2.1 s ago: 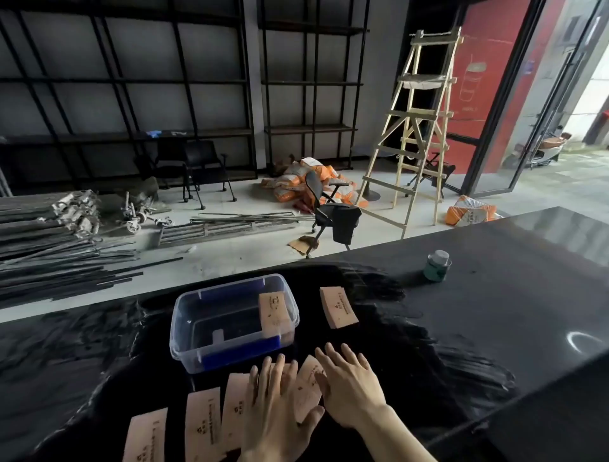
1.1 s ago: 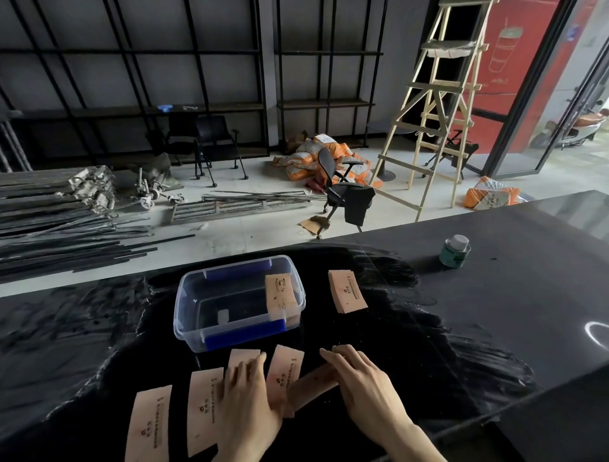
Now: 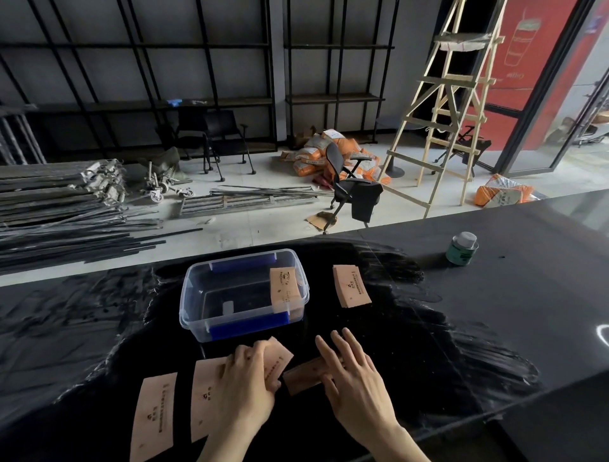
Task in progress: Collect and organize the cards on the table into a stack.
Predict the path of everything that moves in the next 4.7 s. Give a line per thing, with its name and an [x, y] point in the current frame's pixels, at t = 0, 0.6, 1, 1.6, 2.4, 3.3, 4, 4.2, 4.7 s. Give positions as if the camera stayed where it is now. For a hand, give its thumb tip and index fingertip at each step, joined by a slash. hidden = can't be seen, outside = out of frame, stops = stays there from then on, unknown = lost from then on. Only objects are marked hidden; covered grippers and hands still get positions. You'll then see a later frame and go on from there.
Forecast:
stack of tan printed cards: [306, 375] [299, 376] [288, 370] [295, 357] [276, 374] [285, 370] [282, 373] [283, 371] [321, 323]
tan printed card: [153, 417] [153, 417] [153, 417] [153, 417] [163, 396] hidden hidden hidden hidden
tan printed card: [206, 398] [206, 398] [213, 387] hidden hidden hidden hidden hidden hidden
left hand: [279, 379]/[270, 337] [270, 344]/[272, 338] [234, 379]/[205, 354] [303, 359]/[303, 331] [183, 380]/[155, 362] [281, 353]/[284, 335] [286, 388]/[288, 348] [278, 380]/[287, 356] [318, 336]/[313, 319]
right hand: [324, 380]/[322, 338] [315, 377]/[320, 337] [305, 373]/[310, 332] [304, 378]/[310, 323] [283, 377]/[291, 337] [285, 380]/[298, 337] [289, 382]/[300, 346] [296, 376]/[301, 343] [332, 334]/[363, 301]

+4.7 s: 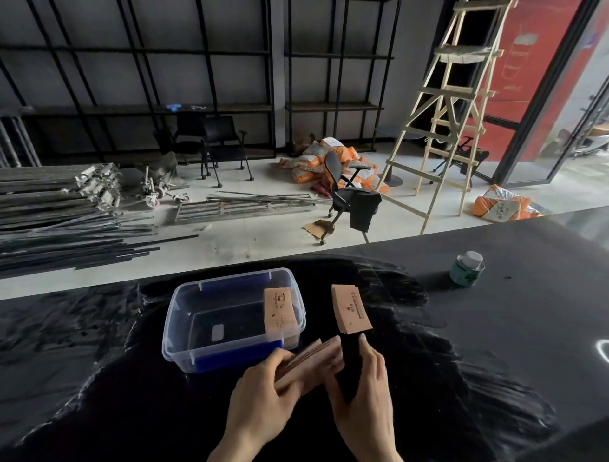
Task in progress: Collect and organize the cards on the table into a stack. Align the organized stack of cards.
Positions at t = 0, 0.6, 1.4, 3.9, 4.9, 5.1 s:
stack of tan printed cards: [310, 366] [354, 298] [350, 307] [248, 392] [223, 410] [222, 412]
left hand: [307, 382]/[301, 362] [351, 308]/[337, 305] [361, 327]/[335, 313] outside [176, 393]/[197, 378] [179, 399]/[197, 388]
right hand: [322, 378]/[356, 339] [359, 315]/[356, 305] [354, 328]/[347, 315] [284, 346]/[246, 364] [254, 371]/[241, 388] [252, 376]/[242, 394]

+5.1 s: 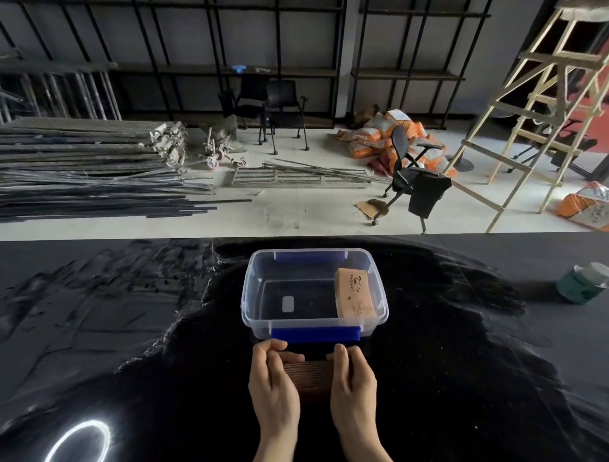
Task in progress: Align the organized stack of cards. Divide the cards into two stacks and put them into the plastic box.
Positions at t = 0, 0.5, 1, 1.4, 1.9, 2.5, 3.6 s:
stack of tan printed cards: [309, 376] [312, 379] [316, 361] [311, 334] [270, 306] [314, 308] [326, 328]
left hand: [269, 354]/[287, 348] [306, 360]/[306, 349] [323, 380]/[314, 346] [311, 334]/[312, 325] [270, 297]/[272, 297] [316, 301]/[311, 304] [331, 319]/[317, 318]
right hand: [339, 348]/[328, 364] [341, 347]/[329, 363] [334, 351]/[347, 336] [324, 339]/[325, 315] [304, 356]/[311, 318] [416, 320]/[426, 293] [397, 338]/[410, 311]

